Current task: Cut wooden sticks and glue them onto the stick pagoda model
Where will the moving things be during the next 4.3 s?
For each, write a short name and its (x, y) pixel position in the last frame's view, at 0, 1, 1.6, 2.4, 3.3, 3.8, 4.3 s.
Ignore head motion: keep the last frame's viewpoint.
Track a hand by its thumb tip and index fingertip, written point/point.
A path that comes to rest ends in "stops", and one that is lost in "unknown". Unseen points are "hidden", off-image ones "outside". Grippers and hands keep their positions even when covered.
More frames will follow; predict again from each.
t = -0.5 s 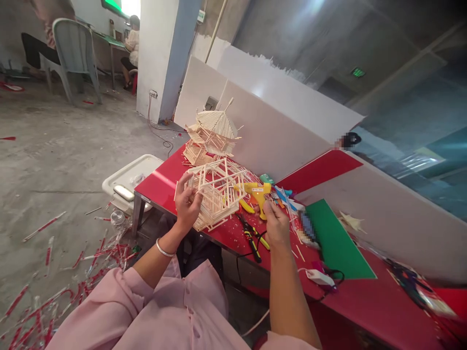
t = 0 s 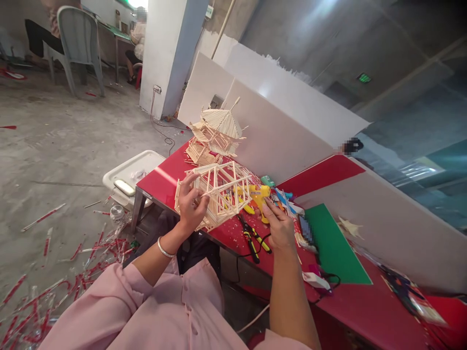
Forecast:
wooden stick pagoda frame section: (217, 193) (214, 185) (213, 184) stops
yellow hot glue gun: (260, 195) (253, 182) (263, 178) (246, 157) (255, 151) (241, 155) (237, 151)
left hand: (205, 193)/(203, 200) (208, 192)/(205, 183) (216, 198)/(208, 185) stops
right hand: (263, 205)/(262, 198) (259, 194)/(258, 186) (273, 190)/(270, 181) (260, 164)/(259, 157) (265, 156)/(265, 151) (251, 163)/(250, 154) (246, 161)/(246, 150)

